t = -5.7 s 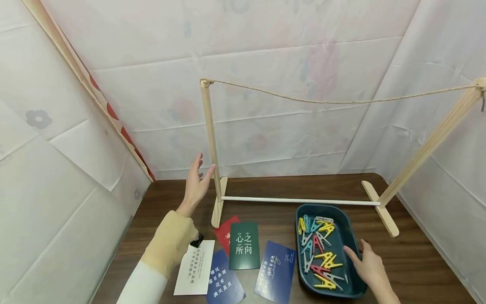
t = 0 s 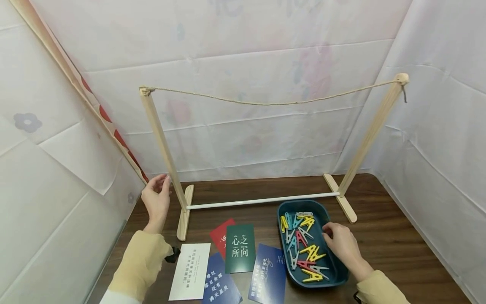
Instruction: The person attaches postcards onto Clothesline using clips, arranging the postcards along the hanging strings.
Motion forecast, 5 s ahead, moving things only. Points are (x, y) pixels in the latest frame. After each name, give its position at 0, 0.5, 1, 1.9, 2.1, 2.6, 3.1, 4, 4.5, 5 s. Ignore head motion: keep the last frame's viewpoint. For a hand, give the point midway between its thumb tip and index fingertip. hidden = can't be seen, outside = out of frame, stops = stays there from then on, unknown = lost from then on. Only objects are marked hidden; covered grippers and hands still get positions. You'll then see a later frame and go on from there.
left hand: (160, 176) (185, 196) (219, 215) (267, 245) (274, 251) (283, 260) stops
right hand: (317, 234) (310, 234) (306, 238) (303, 239) (303, 239) (303, 239) (302, 239) (303, 242) (305, 242) (309, 243)

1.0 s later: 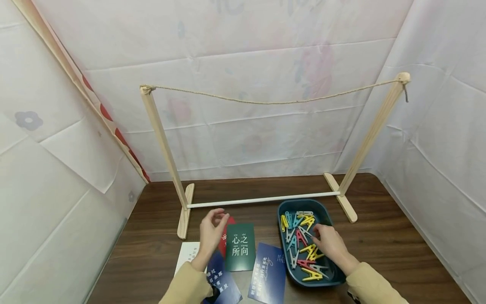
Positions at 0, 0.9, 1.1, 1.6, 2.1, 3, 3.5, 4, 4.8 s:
left hand: (219, 214) (267, 244) (274, 250) (283, 259) stops

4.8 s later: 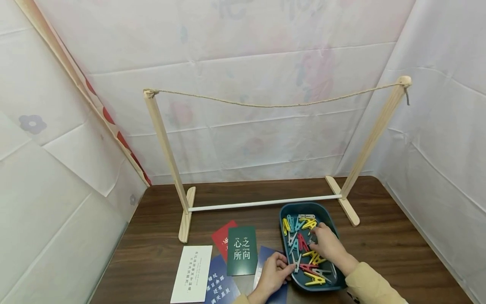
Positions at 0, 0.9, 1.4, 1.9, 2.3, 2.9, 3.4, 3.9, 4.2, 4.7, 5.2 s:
gray clip: (313, 237) (313, 238) (315, 239) (320, 242) (320, 241) (321, 242) (321, 241) (318, 233) (316, 231) (311, 227) (302, 220)
left hand: (286, 266) (286, 266) (285, 267) (272, 264) (254, 260) (236, 256) (232, 259) (231, 263) (230, 262) (226, 264) (221, 259)
right hand: (304, 241) (302, 239) (305, 241) (309, 241) (311, 240) (315, 241) (315, 241) (312, 233) (310, 231) (307, 228) (295, 221)

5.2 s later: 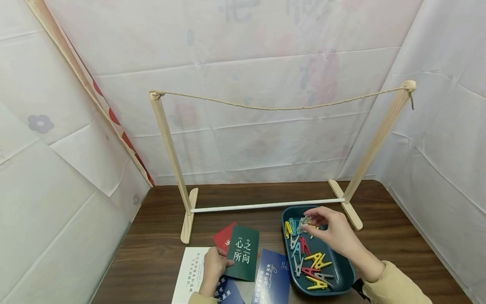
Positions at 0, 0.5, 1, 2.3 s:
green postcard: (242, 253) (241, 247) (239, 234) (223, 204)
gray clip: (305, 223) (296, 216) (280, 208) (241, 162)
left hand: (223, 261) (223, 255) (218, 244) (199, 213)
right hand: (298, 223) (288, 215) (273, 206) (232, 157)

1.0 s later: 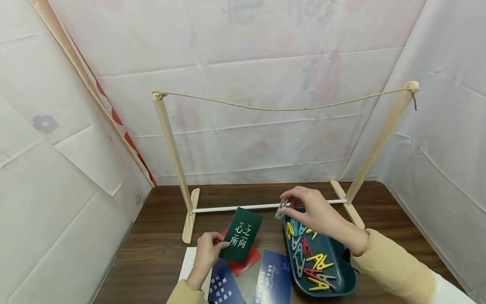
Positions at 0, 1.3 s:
green postcard: (241, 235) (225, 204)
gray clip: (282, 209) (243, 162)
left hand: (220, 245) (201, 214)
right hand: (275, 206) (234, 158)

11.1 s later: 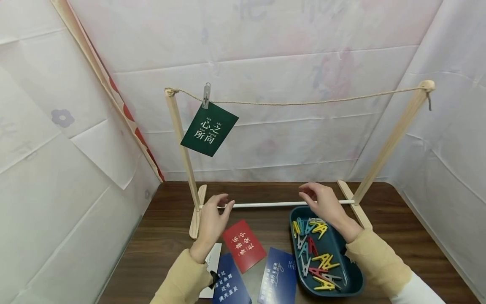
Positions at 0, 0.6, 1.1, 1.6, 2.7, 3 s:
left hand: (224, 199) (238, 215) (251, 225) (263, 234) (287, 254) (292, 259)
right hand: (294, 193) (298, 208) (298, 210) (296, 214) (295, 220) (294, 220)

